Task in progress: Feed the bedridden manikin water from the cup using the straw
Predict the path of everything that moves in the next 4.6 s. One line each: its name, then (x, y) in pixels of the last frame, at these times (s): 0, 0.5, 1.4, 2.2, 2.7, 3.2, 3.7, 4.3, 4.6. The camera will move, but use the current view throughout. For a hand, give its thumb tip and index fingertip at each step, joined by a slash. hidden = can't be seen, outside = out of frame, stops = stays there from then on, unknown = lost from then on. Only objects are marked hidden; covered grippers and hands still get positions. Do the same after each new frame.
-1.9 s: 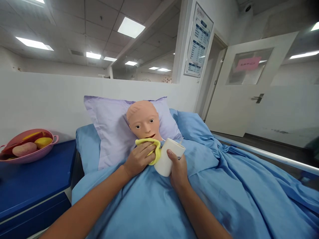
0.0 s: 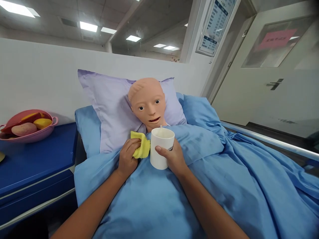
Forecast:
yellow cloth: (142, 145) (141, 145) (140, 145) (141, 144) (136, 134) (138, 136) (140, 138) (143, 140) (142, 140)
left hand: (136, 148)/(143, 145) (136, 148)/(143, 143) (136, 147)/(143, 143) (137, 147)/(143, 144) (129, 139)/(137, 132) (130, 140)/(137, 133) (133, 140)/(141, 136) (135, 143)/(143, 140) (136, 143)/(143, 140)

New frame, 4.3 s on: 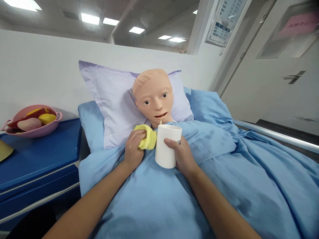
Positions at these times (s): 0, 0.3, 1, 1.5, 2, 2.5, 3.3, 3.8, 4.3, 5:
yellow cloth: (147, 137) (147, 137) (167, 109) (159, 124) (163, 113) (150, 132) (144, 138) (144, 138) (145, 138) (143, 135)
white cup with straw: (168, 146) (167, 146) (181, 139) (180, 139) (181, 139) (172, 143) (169, 144) (168, 144) (168, 144) (170, 146)
left hand: (139, 139)/(147, 136) (140, 139)/(148, 137) (167, 120)/(177, 115) (159, 132)/(169, 126) (167, 124)/(173, 122) (145, 138)/(156, 131) (137, 142)/(141, 131) (138, 141)/(142, 132) (137, 142)/(142, 133) (137, 136)/(140, 127)
right hand: (162, 138)/(161, 132) (162, 138)/(161, 132) (180, 133)/(180, 123) (178, 131)/(178, 122) (181, 130)/(179, 122) (168, 137)/(168, 129) (167, 135)/(163, 132) (166, 136)/(162, 132) (165, 136)/(162, 133) (166, 141)/(164, 132)

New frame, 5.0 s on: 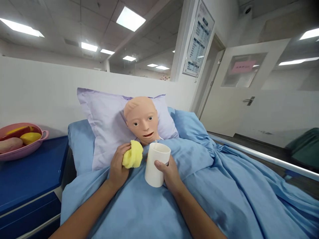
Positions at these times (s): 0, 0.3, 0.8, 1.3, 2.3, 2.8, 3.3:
yellow cloth: (133, 155) (154, 135) (151, 142) (157, 140) (146, 145) (36, 157) outside
white cup with straw: (157, 165) (164, 163) (167, 157) (165, 160) (164, 159) (168, 157) (93, 167)
left hand: (127, 155)/(131, 147) (150, 143)/(160, 138) (151, 149)/(152, 151) (153, 143)/(162, 138) (152, 150)/(152, 151) (24, 158)/(36, 151) outside/(1, 188)
right hand: (154, 160)/(152, 151) (161, 156)/(163, 144) (167, 148)/(166, 142) (165, 150)/(165, 140) (164, 151)/(164, 144) (164, 151)/(168, 147) (84, 163)/(102, 155)

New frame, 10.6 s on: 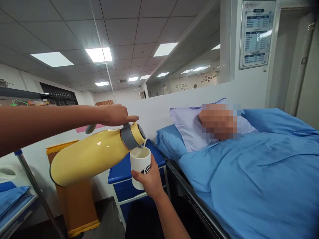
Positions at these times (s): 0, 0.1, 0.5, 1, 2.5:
white cup with straw: (141, 167) (140, 169) (137, 173) (134, 179) (137, 181)
yellow thermos jug: (95, 155) (97, 152) (103, 149) (105, 151) (117, 152)
left hand: (137, 113)/(127, 115) (136, 120)/(128, 122) (140, 132)/(122, 135) (142, 140)/(125, 139) (147, 146)/(133, 144)
right hand: (131, 172)/(138, 156) (130, 173)/(137, 158) (128, 175)/(136, 161) (124, 178)/(133, 162) (128, 178)/(136, 165)

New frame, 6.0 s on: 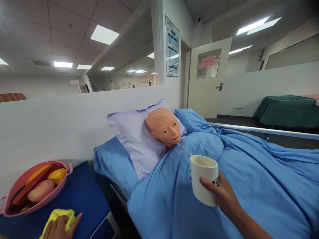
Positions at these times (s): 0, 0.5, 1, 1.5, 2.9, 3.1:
yellow cloth: hidden hidden (120, 191) (166, 149) (170, 163) (169, 163)
white cup with straw: (204, 180) (193, 152) (196, 154) (196, 155) (195, 158) (194, 158)
right hand: (200, 174)/(197, 168) (190, 150)/(189, 146) (191, 152)/(189, 147) (192, 155)/(188, 147) (190, 159)/(187, 150) (189, 160)/(187, 151)

